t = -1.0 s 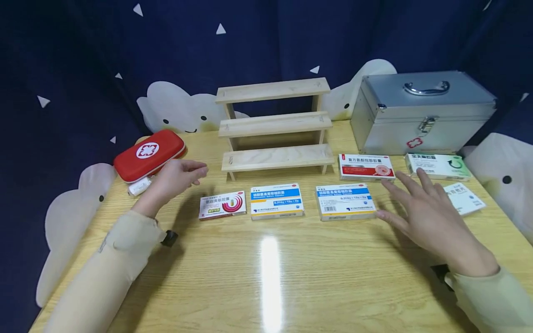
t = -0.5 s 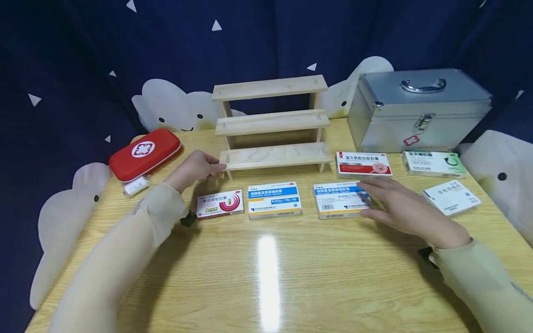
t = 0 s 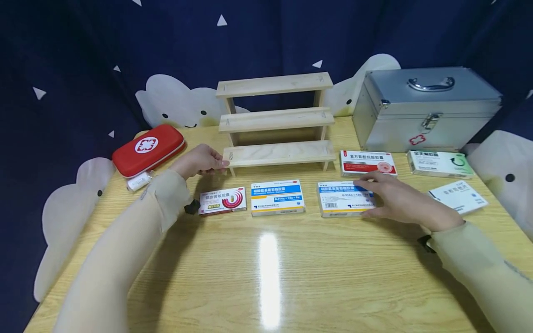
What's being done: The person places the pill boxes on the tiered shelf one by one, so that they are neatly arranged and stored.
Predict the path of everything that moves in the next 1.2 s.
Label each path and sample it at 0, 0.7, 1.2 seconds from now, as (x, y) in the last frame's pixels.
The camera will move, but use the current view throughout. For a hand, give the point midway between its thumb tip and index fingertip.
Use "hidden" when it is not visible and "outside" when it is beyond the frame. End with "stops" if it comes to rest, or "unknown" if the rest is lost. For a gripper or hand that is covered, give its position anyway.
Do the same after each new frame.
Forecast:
blue, white and orange pill box: (346, 199) (353, 200) (321, 121)
right hand: (360, 199) (365, 198) (334, 122)

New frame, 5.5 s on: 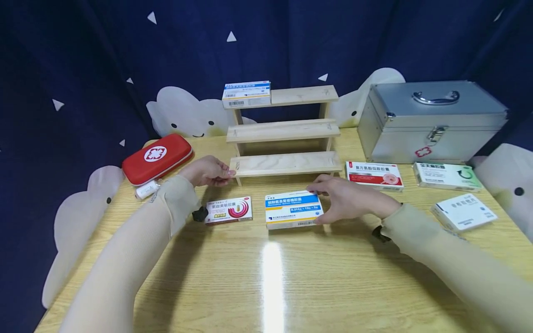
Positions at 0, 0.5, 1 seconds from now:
blue, white and orange pill box: (294, 209) (319, 118) (312, 87)
right hand: (313, 205) (340, 118) (331, 82)

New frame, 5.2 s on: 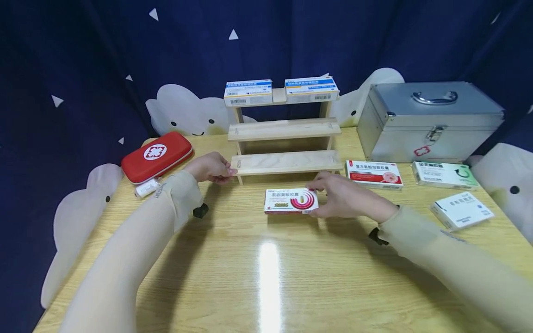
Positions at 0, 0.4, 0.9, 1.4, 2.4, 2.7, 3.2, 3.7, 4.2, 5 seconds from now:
white pill box with magenta arcs: (291, 201) (306, 168) (270, 133) (253, 131) stops
right hand: (309, 201) (328, 169) (289, 134) (270, 128) (275, 127) (311, 128) (381, 161) (391, 171) (392, 176) (390, 179)

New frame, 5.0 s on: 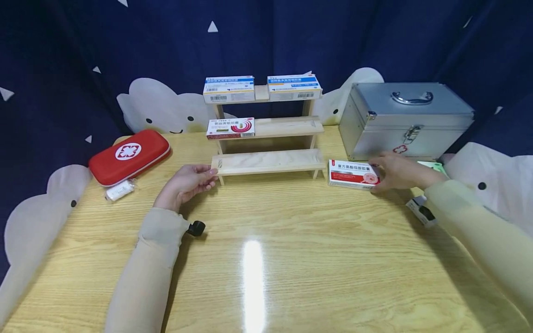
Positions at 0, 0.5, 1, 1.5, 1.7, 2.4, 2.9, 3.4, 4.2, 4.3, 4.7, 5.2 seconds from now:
red and white pill box: (355, 174) (365, 171) (345, 146) (308, 123) (300, 122) stops
small white pill box: (423, 211) (423, 211) (423, 211) (423, 211) (423, 211) (423, 211) (423, 211) (423, 211) (423, 211) (423, 211) (423, 211) (455, 211)
right hand: (371, 177) (379, 175) (360, 151) (325, 124) (318, 123) (314, 123) (316, 122) (328, 117) (441, 180) (446, 191) (448, 203) (448, 207)

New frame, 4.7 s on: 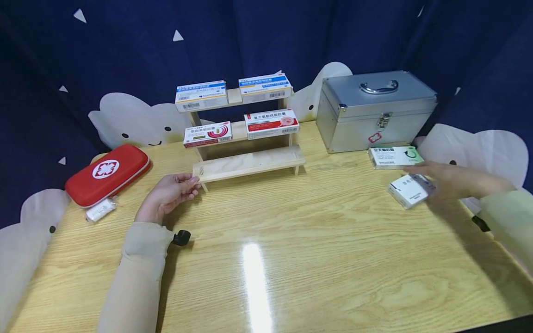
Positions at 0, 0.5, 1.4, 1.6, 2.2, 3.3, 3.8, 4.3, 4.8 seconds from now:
small white pill box: (412, 190) (410, 193) (354, 190) (324, 187) (236, 188) (215, 166) stops
right hand: (421, 185) (421, 189) (372, 185) (343, 182) (252, 182) (226, 161) (226, 161) (232, 160) (309, 153)

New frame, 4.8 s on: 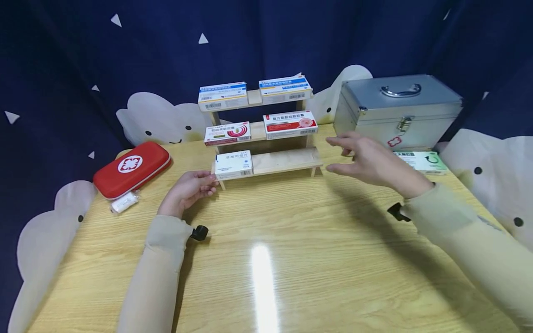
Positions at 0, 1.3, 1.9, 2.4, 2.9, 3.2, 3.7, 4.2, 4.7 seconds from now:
green and white pill box: (419, 162) (416, 162) (416, 169) (414, 176) (389, 175) (363, 175) (327, 167) (302, 159) (296, 158)
right hand: (329, 154) (426, 164) (428, 171) (425, 179) (401, 179) (375, 177) (340, 168) (315, 159) (309, 156)

